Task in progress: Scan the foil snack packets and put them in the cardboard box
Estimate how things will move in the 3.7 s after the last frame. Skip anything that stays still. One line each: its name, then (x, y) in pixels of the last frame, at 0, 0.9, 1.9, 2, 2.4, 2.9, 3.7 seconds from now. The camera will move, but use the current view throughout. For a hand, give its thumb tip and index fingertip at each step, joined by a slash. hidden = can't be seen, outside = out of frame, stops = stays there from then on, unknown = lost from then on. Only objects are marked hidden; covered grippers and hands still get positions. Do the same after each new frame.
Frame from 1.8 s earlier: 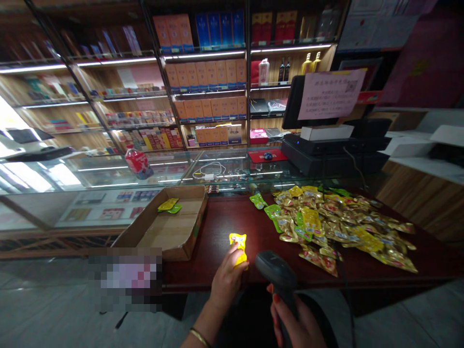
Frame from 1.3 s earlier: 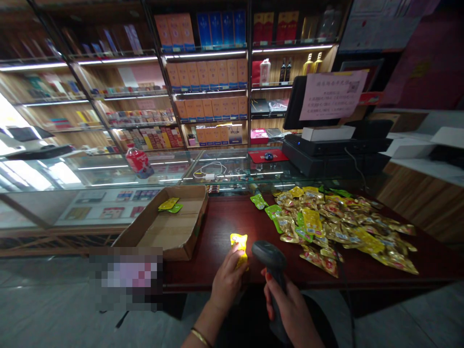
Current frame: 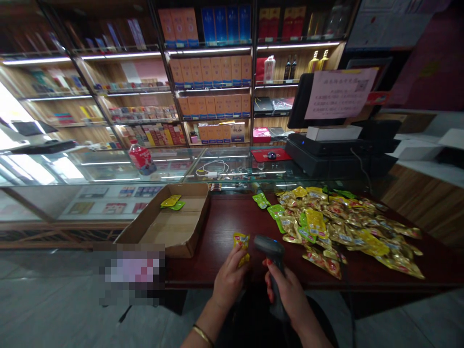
handheld barcode scanner: (270, 250) (294, 283) (287, 297) (286, 299) (282, 296) (275, 300) (266, 283)
yellow foil snack packet: (242, 245) (242, 249) (244, 256) stops
left hand: (245, 267)/(251, 264) (234, 257)/(237, 259) (233, 246)/(232, 244) stops
right hand: (265, 260)/(266, 283) (291, 303)/(291, 307) (285, 318)/(283, 308) (285, 321)/(282, 308) (282, 319)/(279, 304) (275, 320)/(271, 309) (266, 301)/(264, 295)

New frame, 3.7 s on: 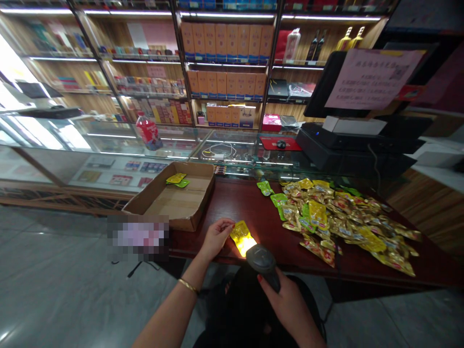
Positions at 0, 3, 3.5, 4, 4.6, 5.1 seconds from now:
handheld barcode scanner: (262, 261) hidden hidden (279, 224) (277, 228) (262, 233)
yellow foil snack packet: (175, 178) (178, 176) (234, 210) (232, 215) (231, 221) (227, 212)
left hand: (236, 226)/(234, 226) (182, 180)/(181, 175) (219, 207)/(224, 204) unknown

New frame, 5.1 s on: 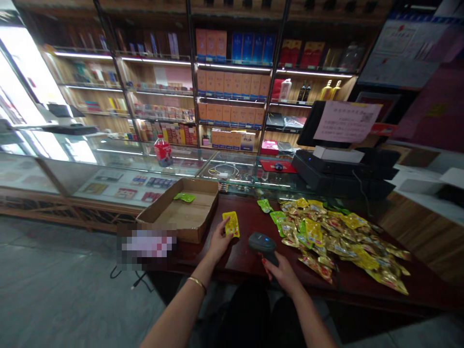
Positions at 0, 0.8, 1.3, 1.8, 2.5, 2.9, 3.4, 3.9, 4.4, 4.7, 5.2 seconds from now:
handheld barcode scanner: (263, 246) (264, 247) (273, 238) (281, 241) (277, 237) (277, 237) (274, 236) (268, 243) (268, 242) (267, 243) (270, 241)
yellow foil snack packet: (231, 224) (236, 220) (254, 211) (274, 206) (301, 199) stops
green foil snack packet: (185, 197) (185, 197) (185, 197) (185, 197) (185, 197) (190, 199) (238, 209) (235, 222) (237, 226) (236, 225) (231, 223)
left hand: (233, 234)/(231, 219) (237, 236)/(236, 222) (250, 217)/(250, 211) unknown
right hand: (261, 259)/(259, 258) (262, 259)/(260, 261) (273, 248)/(269, 252) (276, 240)/(270, 247) (275, 246)/(269, 248) (275, 246)/(268, 246) (274, 248)/(266, 247) (267, 254)/(264, 258) (268, 253)/(263, 254) (265, 256)/(262, 258) (269, 253)/(265, 255)

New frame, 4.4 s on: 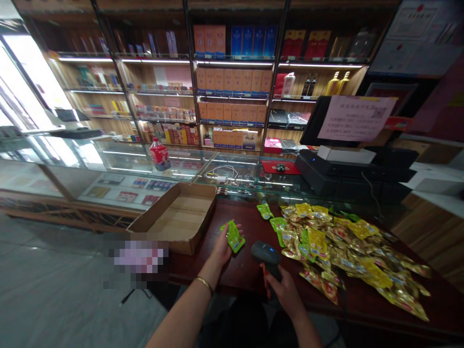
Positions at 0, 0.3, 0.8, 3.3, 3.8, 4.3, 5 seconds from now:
handheld barcode scanner: (266, 256) (265, 258) (268, 255) (219, 239) (215, 241) (224, 240) (225, 238)
green foil snack packet: (233, 237) (232, 236) (228, 234) (325, 222) stops
yellow foil snack packet: (318, 242) (318, 242) (318, 242) (331, 241) (267, 224) stops
left hand: (229, 224)/(234, 221) (225, 224)/(231, 222) (224, 227)/(230, 222) (224, 247)/(226, 244) (224, 253)/(223, 251) (230, 253)/(228, 255) (229, 250)/(228, 251)
right hand: (265, 271)/(261, 269) (262, 273)/(260, 273) (266, 270)/(263, 270) (319, 248)/(324, 243) (267, 229)/(269, 223) stops

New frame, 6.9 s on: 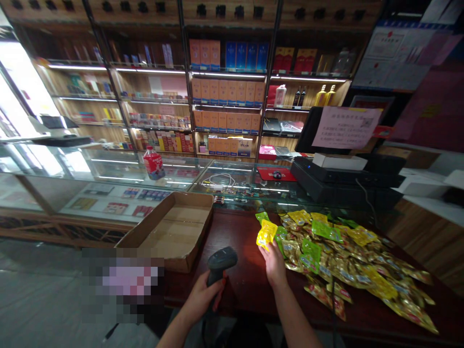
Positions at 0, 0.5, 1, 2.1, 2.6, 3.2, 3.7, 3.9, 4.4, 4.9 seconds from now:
yellow foil snack packet: (266, 234) (266, 234) (256, 237) (248, 244) (252, 240) (263, 235) (264, 238) (264, 238) (262, 238) (257, 247)
right hand: (269, 243)/(267, 237) (269, 242)/(268, 235) (261, 244)/(257, 237) (254, 249)/(247, 243) (259, 245)/(253, 238) (263, 244)/(263, 236) (261, 245)/(264, 238) (261, 245)/(264, 237) (262, 247)/(268, 235) (271, 241)/(271, 233)

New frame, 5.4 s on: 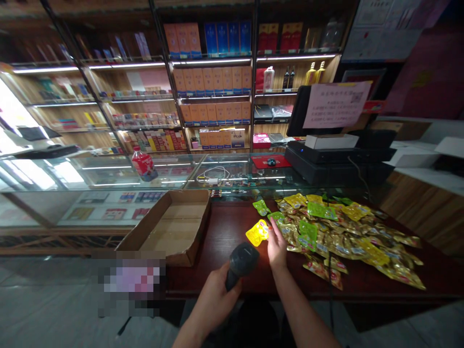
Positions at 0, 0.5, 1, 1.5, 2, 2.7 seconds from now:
handheld barcode scanner: (243, 261) (247, 258) (224, 247) (212, 247) stops
yellow foil snack packet: (258, 232) (258, 233) (259, 236) (212, 208) (180, 224) (180, 224)
left hand: (238, 282)/(244, 279) (242, 279)/(247, 277) (231, 264)/(228, 263) (219, 257)/(220, 255) stops
right hand: (270, 227)/(271, 218) (271, 228)/(270, 218) (272, 229)/(271, 220) (218, 201)/(218, 195) (266, 229)/(261, 222) (284, 241)/(290, 238)

